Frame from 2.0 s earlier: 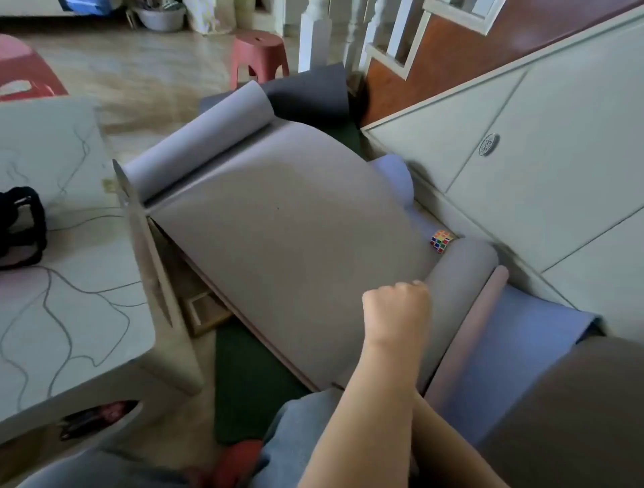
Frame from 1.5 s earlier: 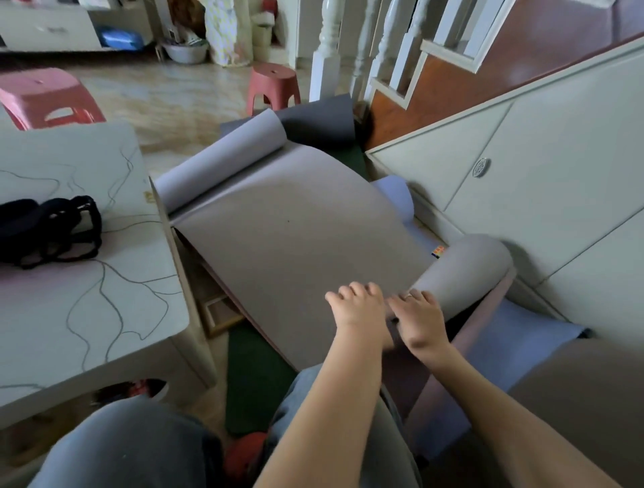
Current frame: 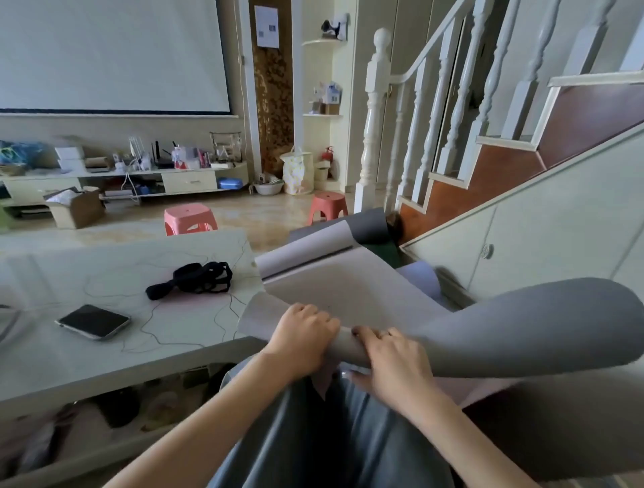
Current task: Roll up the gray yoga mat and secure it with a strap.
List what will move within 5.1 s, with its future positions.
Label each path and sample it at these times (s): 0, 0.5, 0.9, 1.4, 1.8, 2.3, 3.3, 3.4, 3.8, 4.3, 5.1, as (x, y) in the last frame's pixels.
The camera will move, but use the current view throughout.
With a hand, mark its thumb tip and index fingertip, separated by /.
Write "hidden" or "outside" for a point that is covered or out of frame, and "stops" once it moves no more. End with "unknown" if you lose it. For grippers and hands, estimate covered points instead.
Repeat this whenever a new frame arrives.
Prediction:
gray yoga mat: (377, 310) (372, 322) (364, 331) (376, 336) (377, 340) (379, 344) (391, 339) (393, 337) (387, 337) stops
left hand: (325, 358)/(324, 343) (321, 328)/(341, 296) (343, 358)/(339, 339) (364, 385)/(333, 357) (326, 324)/(321, 323) (310, 327)/(303, 335) (334, 367)/(340, 348) (332, 366)/(337, 347) (321, 371)/(327, 353) (339, 365)/(337, 343) (342, 343)/(351, 333)
right hand: (345, 373)/(356, 327) (389, 365)/(395, 331) (355, 372)/(381, 354) (406, 347)/(428, 363) (434, 348)/(454, 387) (452, 361)/(463, 397) (452, 368)/(461, 397) (471, 366)/(478, 395) (473, 367)/(475, 390) (465, 366)/(470, 383) (446, 350)/(457, 383)

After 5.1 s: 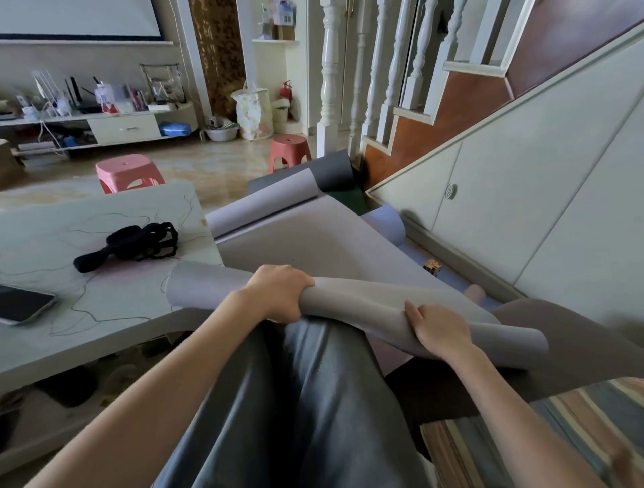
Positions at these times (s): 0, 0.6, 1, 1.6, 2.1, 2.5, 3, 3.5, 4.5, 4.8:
gray yoga mat: (344, 289) (332, 300) (335, 296) (338, 305) (345, 304) (351, 299) (354, 297) (357, 287) (346, 338) (340, 362)
left hand: (298, 304)/(308, 293) (266, 344)/(278, 325) (295, 325)/(304, 286) (282, 351)/(289, 328) (312, 322)/(337, 289) (307, 321)/(338, 292) (324, 307)/(341, 286) (326, 303)/(340, 272) (286, 376)/(291, 369) (294, 403)/(304, 386)
right hand: (407, 300)/(417, 330) (380, 308)/(396, 317) (377, 292)/(388, 318) (380, 303)/(387, 316) (366, 306)/(381, 312) (385, 362)/(375, 306) (369, 329)/(369, 299) (364, 317)/(372, 288) (376, 403)/(376, 363) (358, 410)/(368, 375)

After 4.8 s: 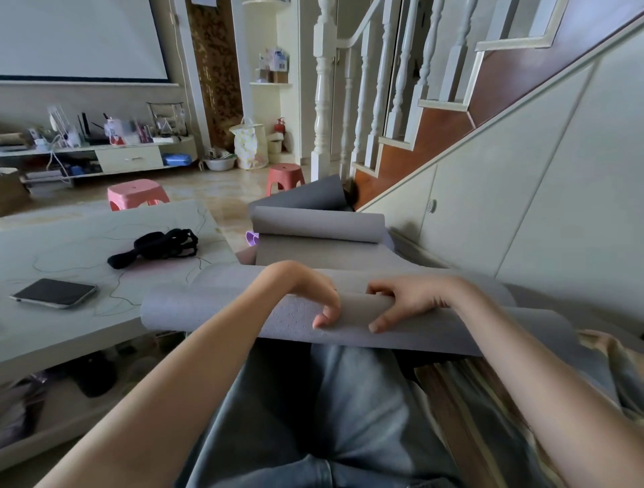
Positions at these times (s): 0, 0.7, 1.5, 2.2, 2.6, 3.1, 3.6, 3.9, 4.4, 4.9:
gray yoga mat: (350, 297) (353, 297) (357, 304) (362, 299) (362, 282) (358, 276) (357, 267) (355, 260) (364, 260) (353, 296)
left hand: (318, 325)/(324, 317) (349, 336)/(362, 295) (337, 337)/(363, 294) (362, 339)/(361, 282) (373, 308)/(358, 287) (363, 304)/(348, 268) (359, 294)/(344, 252) (359, 279)/(341, 259) (367, 273)/(352, 260) (353, 307)/(328, 298)
right hand: (365, 329)/(371, 308) (365, 309)/(361, 290) (364, 288)/(374, 304) (371, 275)/(375, 292) (369, 283)/(384, 295) (369, 255)/(375, 277) (370, 249)/(385, 269) (375, 246)/(383, 264) (382, 241)/(397, 269) (365, 269)/(376, 298)

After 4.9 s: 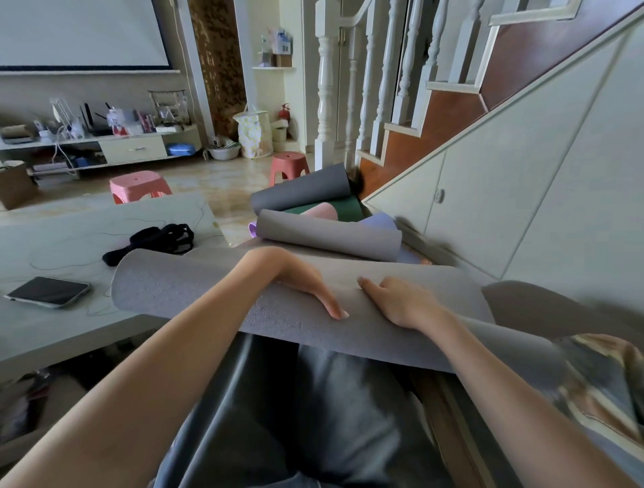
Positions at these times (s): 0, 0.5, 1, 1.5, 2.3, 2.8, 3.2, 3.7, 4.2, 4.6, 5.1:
gray yoga mat: (347, 302) (348, 303) (349, 291) (347, 280) (345, 270) (349, 271) (348, 324) (347, 322) (343, 307) (351, 295) (354, 280)
left hand: (345, 316)/(321, 303) (353, 321)/(338, 273) (347, 310)/(361, 279) (347, 304)/(349, 250) (337, 295)/(338, 252) (339, 292)/(347, 258) (330, 344)/(333, 310) (333, 329)/(332, 288) (341, 296)/(331, 279) (345, 314)/(349, 260) (350, 293)/(330, 267)
right hand: (360, 273)/(373, 302) (353, 274)/(361, 290) (358, 264)/(359, 277) (360, 249)/(360, 273) (353, 240)/(359, 263) (363, 236)/(370, 257) (348, 290)/(350, 303) (361, 269)/(370, 276) (344, 263)/(355, 286) (348, 257)/(365, 287) (371, 253)/(387, 270)

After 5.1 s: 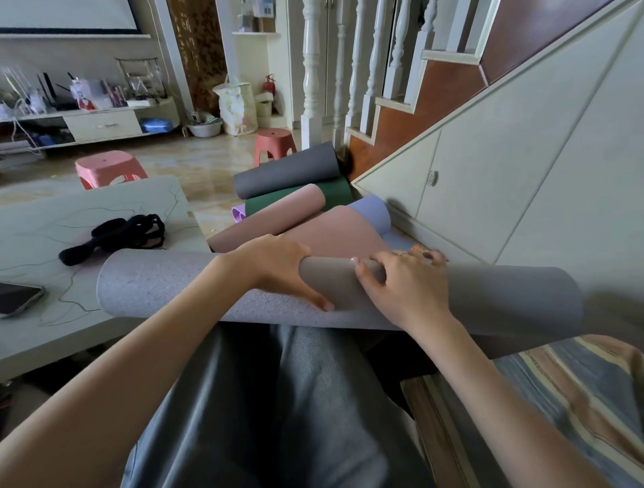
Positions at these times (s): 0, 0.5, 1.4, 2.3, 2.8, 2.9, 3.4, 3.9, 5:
gray yoga mat: (340, 290) (332, 306) (343, 272) (352, 300) (353, 294) (347, 289) (336, 280) (330, 268) (313, 335)
left hand: (335, 308)/(313, 273) (321, 333)/(319, 280) (337, 275)/(330, 248) (330, 311)/(341, 280) (343, 305)/(340, 266) (339, 315)/(337, 257) (331, 277)/(323, 261) (312, 294)/(316, 245) (271, 336)/(280, 300)
right hand: (359, 260)/(377, 275) (355, 282)/(375, 301) (358, 239)/(375, 268) (373, 266)/(393, 268) (374, 249)/(389, 285) (365, 241)/(375, 260) (331, 236)/(356, 259) (332, 224)/(349, 241) (304, 343)/(299, 313)

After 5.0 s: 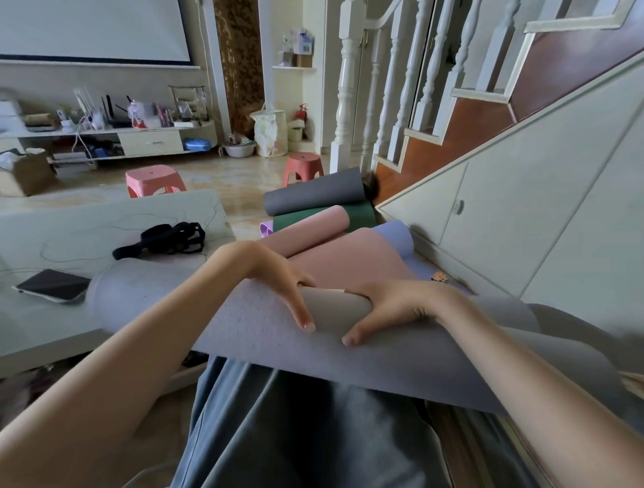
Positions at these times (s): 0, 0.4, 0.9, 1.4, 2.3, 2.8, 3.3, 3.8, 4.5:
gray yoga mat: (347, 337) (340, 326) (352, 298) (358, 290) (356, 328) (346, 356) (337, 360) (344, 331) (345, 293)
left hand: (310, 333)/(316, 304) (318, 321)/(314, 300) (344, 301)/(337, 269) (346, 313)/(361, 265) (350, 328)/(332, 298) (332, 348)/(311, 336) (328, 335)/(324, 329) (362, 321)/(339, 295) (353, 281)/(335, 267)
right hand: (341, 341)/(335, 316) (341, 307)/(348, 289) (348, 253)/(361, 270) (373, 256)/(384, 267) (364, 333)/(373, 309) (340, 349)/(348, 330) (345, 320)/(355, 316) (368, 260)/(392, 289) (354, 242)/(366, 265)

